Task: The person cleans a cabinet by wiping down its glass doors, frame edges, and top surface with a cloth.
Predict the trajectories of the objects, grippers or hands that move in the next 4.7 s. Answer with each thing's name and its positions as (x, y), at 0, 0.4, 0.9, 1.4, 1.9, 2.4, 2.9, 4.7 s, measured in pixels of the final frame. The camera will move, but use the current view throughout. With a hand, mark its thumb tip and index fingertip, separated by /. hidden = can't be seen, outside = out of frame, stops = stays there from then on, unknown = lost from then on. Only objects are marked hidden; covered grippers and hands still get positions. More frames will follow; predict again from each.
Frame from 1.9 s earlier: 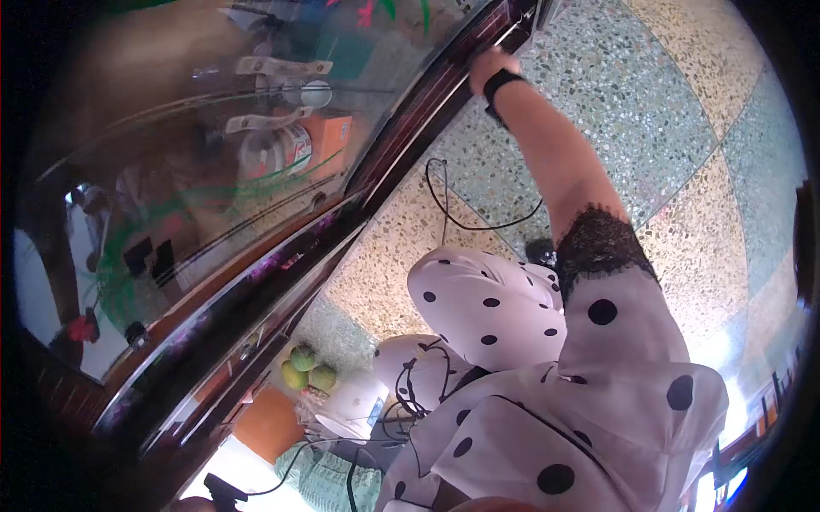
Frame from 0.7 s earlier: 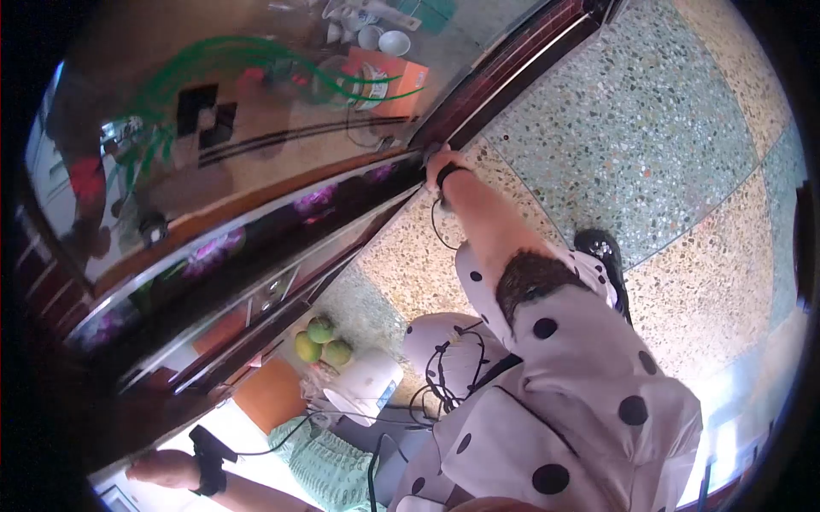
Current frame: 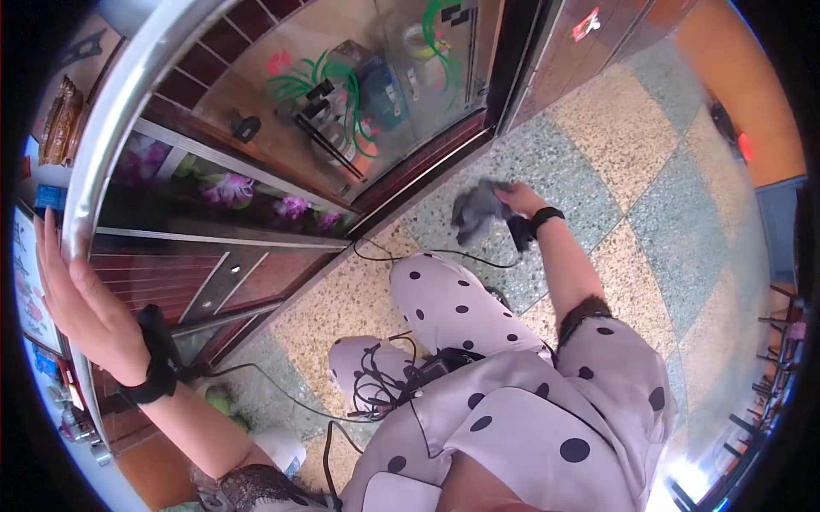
gray cleaning cloth: (478, 209) (565, 142) (582, 162) outside outside outside (528, 82) (503, 99)
left hand: (69, 259)/(48, 210) (69, 253)/(34, 221) unknown
right hand: (500, 183)/(499, 183) (568, 174)/(567, 171) (617, 120)/(612, 127) outside outside outside (516, 99)/(523, 83) (500, 114)/(505, 98)

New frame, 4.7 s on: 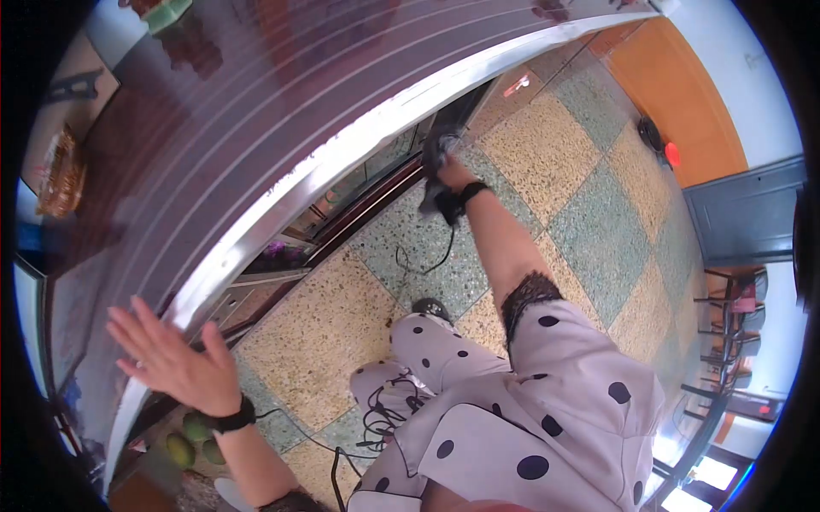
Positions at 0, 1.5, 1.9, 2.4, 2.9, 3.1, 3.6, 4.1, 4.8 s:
gray cleaning cloth: (439, 154) hidden (741, 394) (683, 471) (725, 466) (753, 430) (724, 325) (703, 179) (595, 21)
left hand: (203, 316)/(135, 296) outside unknown
right hand: (437, 168)/(440, 152) (664, 305)/(660, 300) (722, 407)/(723, 400) (702, 457)/(701, 467) (712, 469)/(736, 445) (732, 447)/(765, 406) (732, 321)/(728, 295) (711, 184)/(704, 158) (608, 27)/(595, 16)

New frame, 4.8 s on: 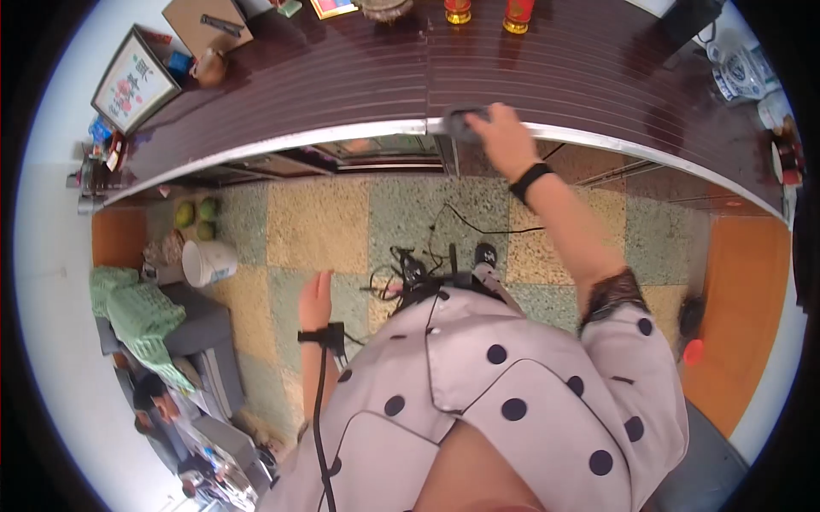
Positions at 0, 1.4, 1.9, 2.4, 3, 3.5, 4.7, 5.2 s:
gray cleaning cloth: (463, 123) (437, 117) (419, 112) (426, 111) (443, 106) (429, 114) (425, 116) (423, 108)
left hand: (324, 276)/(326, 276) (305, 129)/(321, 137) stops
right hand: (487, 132)/(472, 118) (445, 129)/(440, 102) (424, 122)/(427, 96) (420, 122)/(431, 91) (439, 113)/(450, 93) (432, 123)/(435, 96) (425, 121)/(430, 98) (419, 107)/(430, 89)

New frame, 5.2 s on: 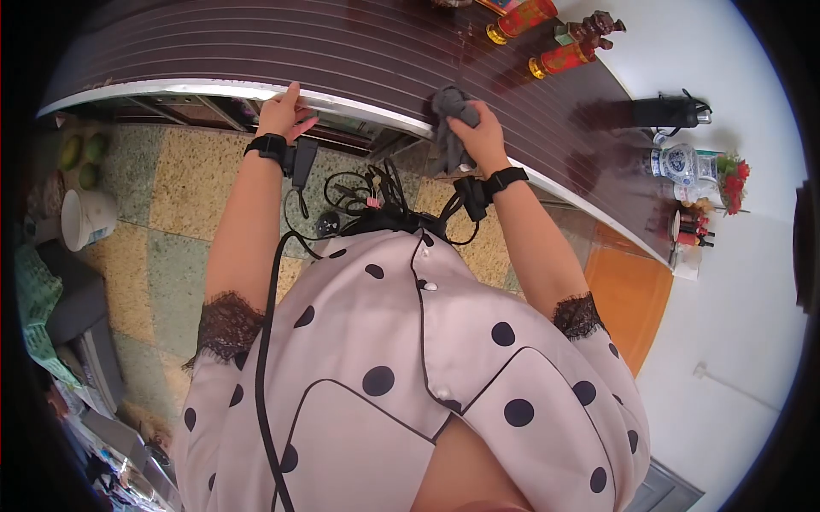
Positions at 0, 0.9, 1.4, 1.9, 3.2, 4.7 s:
gray cleaning cloth: (450, 119) (393, 99) (452, 121) (377, 99) (468, 137) (468, 136)
right hand: (450, 118)/(462, 102) (394, 109)/(404, 86) (451, 130)/(459, 109) (382, 115)/(389, 92) (467, 151)/(485, 139) (466, 152)/(482, 137)

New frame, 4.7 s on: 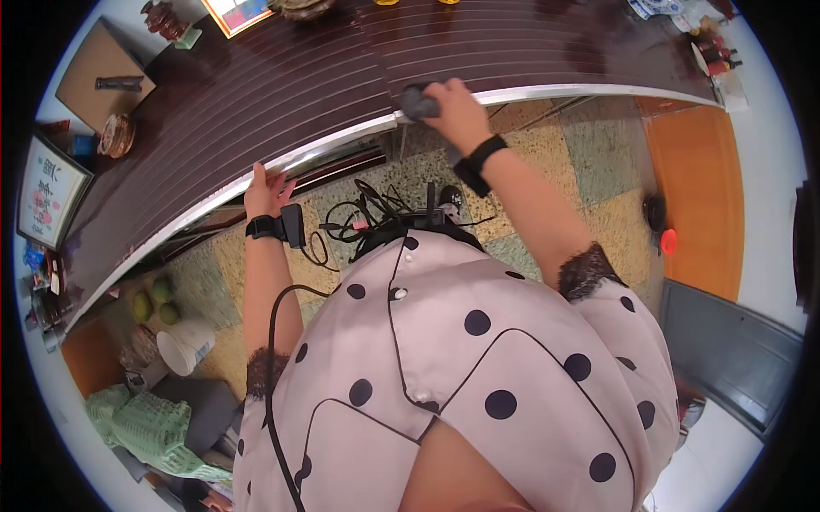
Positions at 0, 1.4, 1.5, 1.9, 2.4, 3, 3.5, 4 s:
gray cleaning cloth: (418, 104) (587, 79) (564, 77) (587, 77) (548, 72) (531, 76) (554, 74) (618, 77)
left hand: (256, 163)/(272, 170) (412, 103)/(400, 121) (410, 100)/(406, 116) (402, 103)/(414, 115) (412, 98)/(424, 112) (399, 105)/(409, 115) (402, 101)/(414, 113) (389, 105)/(400, 118)
right hand: (427, 118)/(430, 95) (590, 90)/(593, 74) (569, 90)/(570, 73) (593, 89)/(592, 74) (557, 80)/(553, 67) (540, 84)/(538, 69) (561, 84)/(556, 67) (620, 86)/(623, 72)

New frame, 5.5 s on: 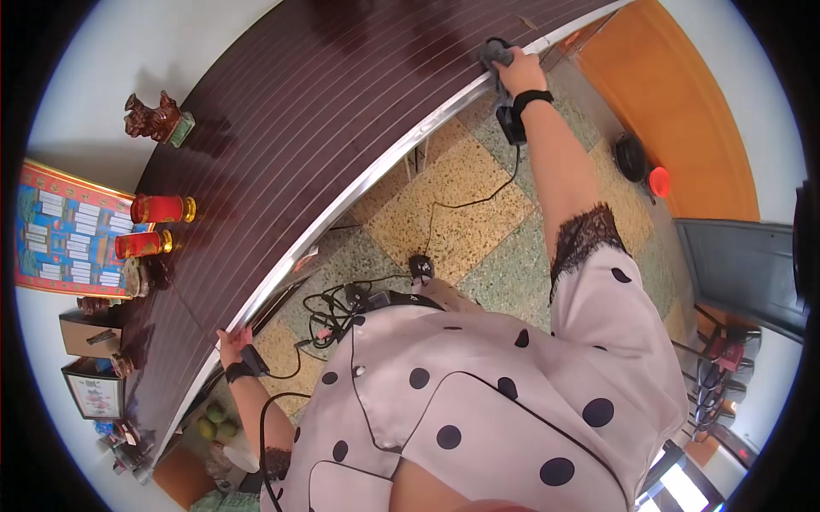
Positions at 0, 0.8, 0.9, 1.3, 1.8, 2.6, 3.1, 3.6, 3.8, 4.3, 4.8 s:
gray cleaning cloth: (496, 56) (449, 81) (464, 68) (406, 121) (540, 30) (517, 35) (528, 39) (527, 43) (497, 65) (567, 22) (547, 30)
left hand: (214, 329)/(235, 327) (214, 327)/(235, 326) (213, 327)/(235, 325) (212, 325)/(234, 323) (278, 280)/(282, 288) (340, 190)/(350, 200) (404, 129)/(417, 130) (408, 122)/(422, 125) (409, 120)/(421, 124) (400, 131)/(409, 136) (386, 143)/(399, 147)
right hand: (495, 61)/(511, 51) (453, 94)/(464, 82) (461, 79)/(478, 71) (410, 133)/(422, 115) (540, 36)/(550, 29) (531, 45)/(521, 31) (543, 39)/(534, 33) (539, 40)/(530, 35) (513, 63)/(500, 54) (580, 23)/(570, 14) (557, 32)/(550, 23)

